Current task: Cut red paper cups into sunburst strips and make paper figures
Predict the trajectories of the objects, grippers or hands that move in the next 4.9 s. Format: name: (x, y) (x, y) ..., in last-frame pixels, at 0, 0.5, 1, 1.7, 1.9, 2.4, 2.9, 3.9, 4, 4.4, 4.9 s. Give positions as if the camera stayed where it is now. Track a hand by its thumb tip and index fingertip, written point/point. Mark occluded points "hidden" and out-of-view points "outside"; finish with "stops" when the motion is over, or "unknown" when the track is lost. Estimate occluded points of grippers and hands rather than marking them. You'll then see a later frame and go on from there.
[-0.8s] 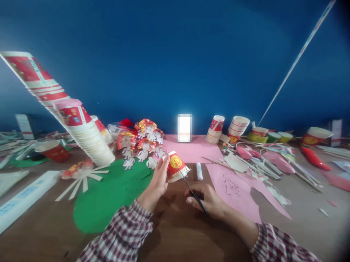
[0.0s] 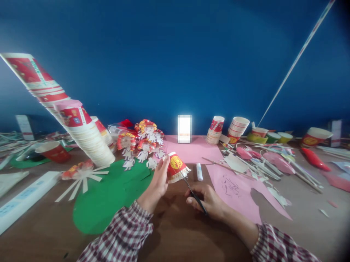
red paper cup cut into strips: (177, 167) (177, 167) (177, 167) (176, 167) (177, 168) (181, 171) (182, 172) (184, 174) stops
left hand: (170, 156)/(172, 156) (170, 156)/(173, 155) (170, 155)/(173, 156) (168, 156)/(169, 155) (169, 156)/(170, 157) (175, 160)/(175, 162) (172, 159)/(175, 160) (177, 161)/(179, 163) (177, 161)/(180, 163) (177, 161)/(179, 164) (178, 162)/(179, 166)
right hand: (185, 203)/(187, 200) (185, 200)/(188, 201) (185, 200)/(189, 201) (186, 198)/(189, 201) (186, 198)/(188, 201) (186, 197)/(188, 199) (186, 195)/(191, 200) (186, 194)/(193, 199) (186, 194)/(194, 199) stops

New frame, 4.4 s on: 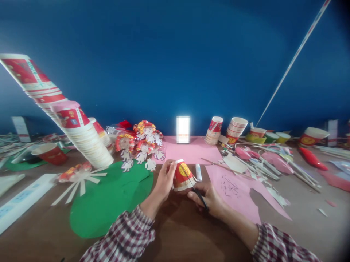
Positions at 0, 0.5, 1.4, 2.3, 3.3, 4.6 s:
red paper cup cut into strips: (183, 175) (184, 176) (169, 160) (170, 154) (166, 156) (143, 153)
black-handled scissors: (198, 194) (199, 195) (204, 174) (210, 166) hidden (207, 165)
left hand: (176, 162)/(178, 165) (177, 163)/(178, 167) (158, 153)/(162, 155) (160, 156)/(166, 156) (158, 156)/(164, 155) (147, 156)/(155, 152)
right hand: (186, 195)/(191, 199) (187, 193)/(193, 198) (198, 180)/(199, 169) (213, 171)/(214, 159) unknown

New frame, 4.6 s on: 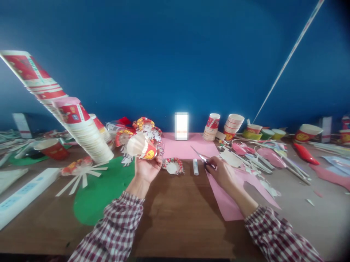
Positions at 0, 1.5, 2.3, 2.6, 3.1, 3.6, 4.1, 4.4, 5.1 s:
red paper cup cut into strips: (142, 148) (190, 165) (194, 182) (193, 184) (196, 187) (193, 175) (185, 169) (184, 163) (197, 164)
black-handled scissors: (204, 159) (217, 158) stops
left hand: (146, 151)/(154, 146) (187, 168)/(185, 162) (186, 165)/(193, 168) (185, 171)/(186, 169) (180, 175)/(176, 171) (195, 194)/(184, 169) (189, 179)/(174, 158) (183, 170)/(179, 152) (195, 162)/(191, 152)
right hand: (208, 165)/(207, 162) (200, 169)/(197, 167) (205, 169)/(200, 173) (201, 172)/(195, 171) (201, 170)/(195, 168) (204, 166)/(199, 163) (209, 176)/(192, 163) (199, 177)/(193, 162) (203, 167)/(201, 152)

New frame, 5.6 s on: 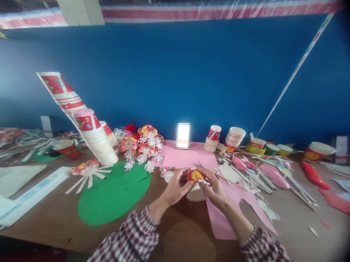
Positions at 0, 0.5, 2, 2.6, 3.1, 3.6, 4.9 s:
red paper cup cut into strips: (196, 181) (197, 184) (192, 183) (187, 181) stops
left hand: (195, 182)/(192, 170) (198, 193)/(195, 170) (184, 172)/(184, 170) (183, 170)/(183, 170) stops
right hand: (200, 180)/(196, 169) (201, 176)/(197, 171) (195, 185)/(193, 170) (192, 191)/(190, 170) (191, 194)/(190, 171) (197, 190)/(193, 170) (199, 182)/(194, 172)

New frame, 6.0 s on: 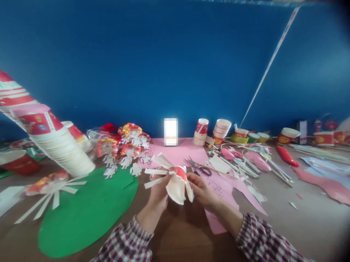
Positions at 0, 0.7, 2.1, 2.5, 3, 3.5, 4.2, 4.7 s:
red paper cup cut into strips: (176, 183) hidden (184, 171) (180, 178) (176, 191) (167, 202) (165, 191) (166, 207)

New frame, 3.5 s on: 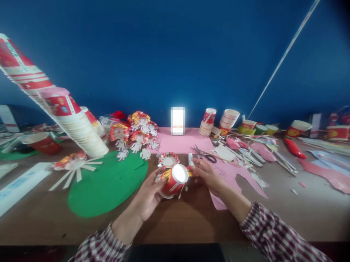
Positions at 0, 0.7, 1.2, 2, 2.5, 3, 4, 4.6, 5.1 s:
red paper cup cut into strips: (176, 180) (174, 170) (174, 185) (184, 194) (183, 195) (180, 195) (176, 194) stops
left hand: (168, 176)/(166, 167) (170, 174)/(161, 164) (155, 198)/(155, 191) (175, 195)/(187, 184) (173, 197)/(183, 185) (172, 214)/(177, 190) (174, 214)/(179, 197) (173, 213)/(176, 189) (172, 214)/(175, 195)
right hand: (191, 166)/(191, 161) (177, 189)/(177, 180) (186, 196)/(184, 193) (193, 209)/(201, 210) (193, 205)/(185, 184) (189, 207)/(181, 185) (183, 215)/(178, 190) (184, 218)/(174, 196) (186, 221)/(174, 199)

